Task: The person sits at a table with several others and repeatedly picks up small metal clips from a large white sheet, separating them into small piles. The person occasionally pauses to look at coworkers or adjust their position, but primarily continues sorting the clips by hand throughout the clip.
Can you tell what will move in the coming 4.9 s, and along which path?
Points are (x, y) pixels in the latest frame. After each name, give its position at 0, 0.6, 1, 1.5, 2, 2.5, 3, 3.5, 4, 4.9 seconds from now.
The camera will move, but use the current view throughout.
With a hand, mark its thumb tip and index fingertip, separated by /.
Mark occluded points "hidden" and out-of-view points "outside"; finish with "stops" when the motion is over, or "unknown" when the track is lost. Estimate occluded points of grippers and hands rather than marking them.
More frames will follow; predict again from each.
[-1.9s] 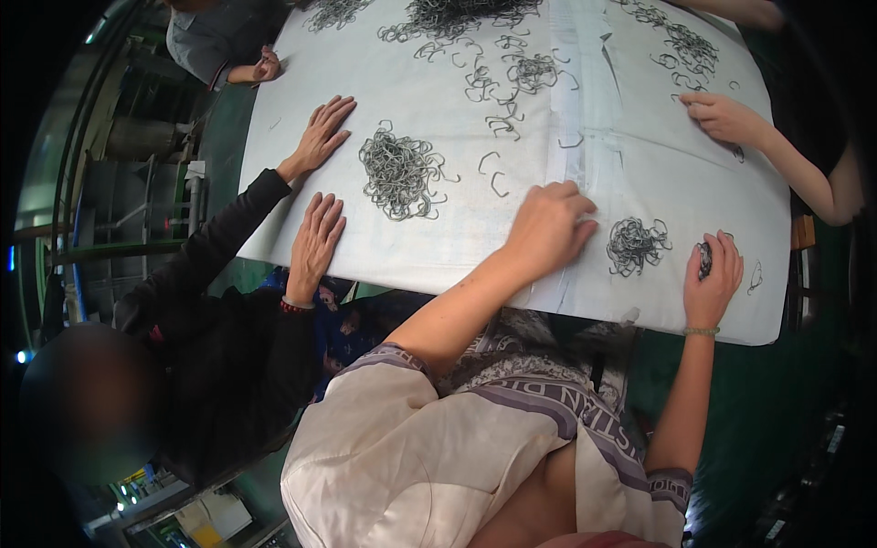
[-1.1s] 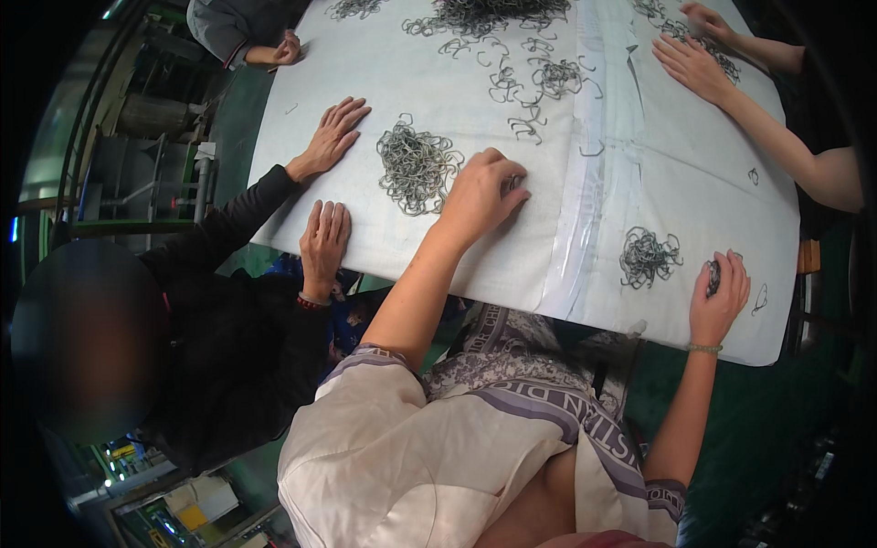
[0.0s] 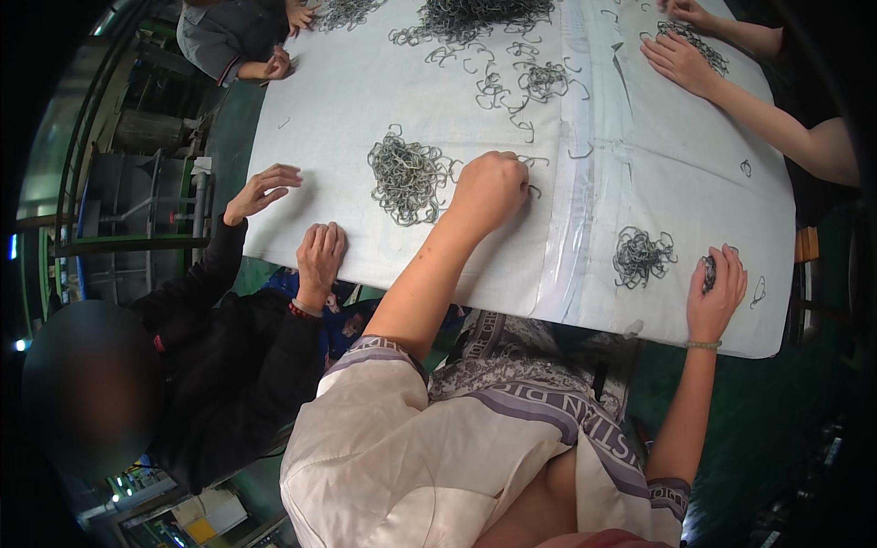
small metal clip: (539, 162) (539, 162) (539, 162) (539, 162) (539, 162) (538, 181) hidden hidden hidden hidden
left hand: (518, 183)/(516, 183) (516, 167)/(510, 160) (525, 163)/(518, 158) (692, 254)/(687, 248) (507, 158)/(511, 154) (524, 189)/(521, 184) (491, 152)/(488, 148) (490, 143)/(493, 135) (520, 167)/(519, 160) (495, 169)/(493, 172)

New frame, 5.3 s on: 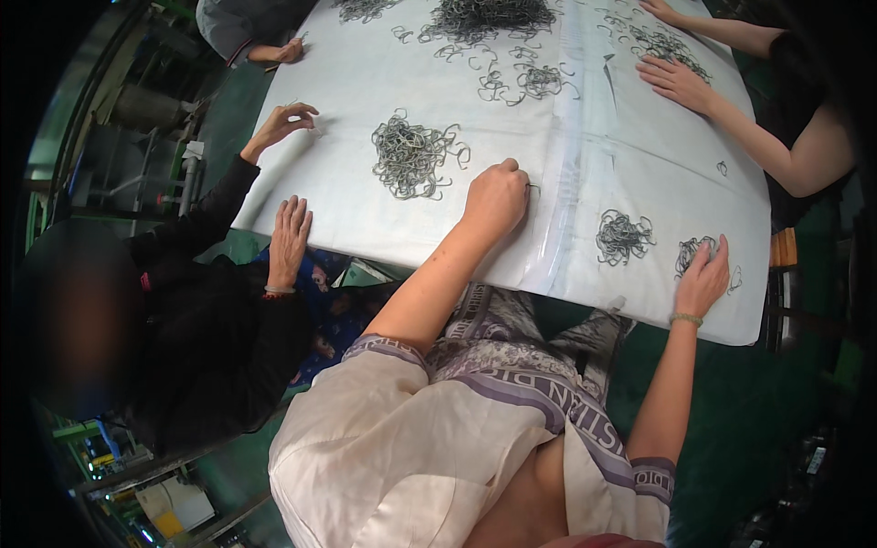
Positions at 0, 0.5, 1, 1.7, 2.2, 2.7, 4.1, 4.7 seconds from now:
small metal clip: (532, 188) (535, 181) (594, 206) hidden hidden hidden hidden hidden
small metal clip: hidden hidden hidden hidden hidden hidden (587, 103) (618, 185)
loose bunch of metal clips: (493, 86) (493, 86) (493, 86) (496, 88) (526, 147) stops
small tangle of metal clips: (541, 81) (541, 81) (541, 81) (541, 81) (550, 83) (554, 120) hidden (548, 118)
left hand: (522, 186)/(519, 190) (527, 182)/(515, 177) (600, 215)/(593, 203) (496, 99)/(489, 80) (536, 91)/(543, 84) (544, 130)/(541, 120) (570, 106)/(567, 105) (606, 175)/(604, 174)

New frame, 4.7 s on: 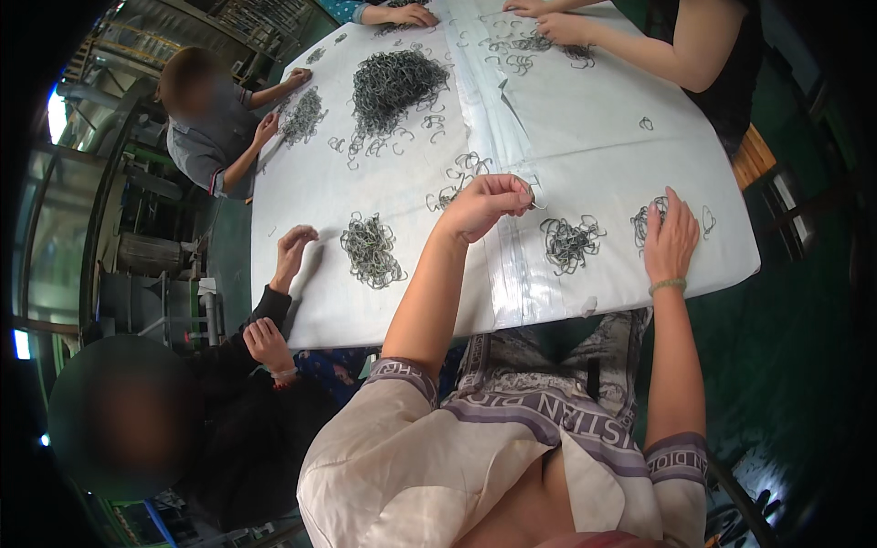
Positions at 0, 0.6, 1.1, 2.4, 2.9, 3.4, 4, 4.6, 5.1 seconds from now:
small metal clip: (532, 204) (450, 226) (403, 228) (397, 204) (403, 216) stops
loose bunch of metal clips: (456, 206) (456, 206) (456, 206) (456, 206) (468, 220) (439, 243) stops
left hand: (526, 199)/(525, 198) (448, 227)/(445, 226) (405, 235)/(403, 235) (412, 219)/(407, 206) (475, 222)/(470, 214) (447, 217)/(440, 209) (488, 209)/(487, 206) (604, 229)/(606, 222) (461, 228)/(461, 225)

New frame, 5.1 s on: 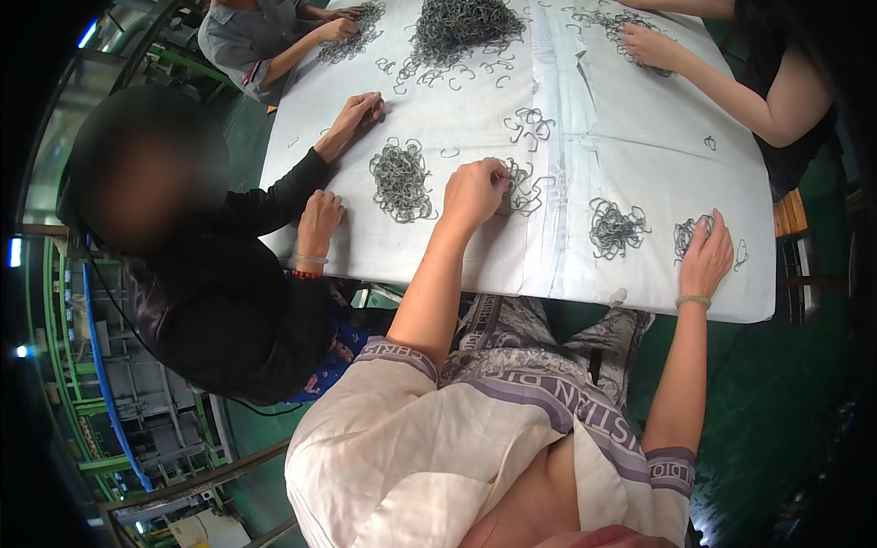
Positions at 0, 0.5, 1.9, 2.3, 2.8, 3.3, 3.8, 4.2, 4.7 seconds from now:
left hand: (506, 180)/(506, 178) (528, 180)/(530, 173) (533, 175)/(530, 172) (533, 126)/(526, 123) (515, 128)/(508, 125) (470, 136)/(472, 134) (520, 110)/(521, 112) (538, 129)/(541, 128) (542, 124)/(537, 124)

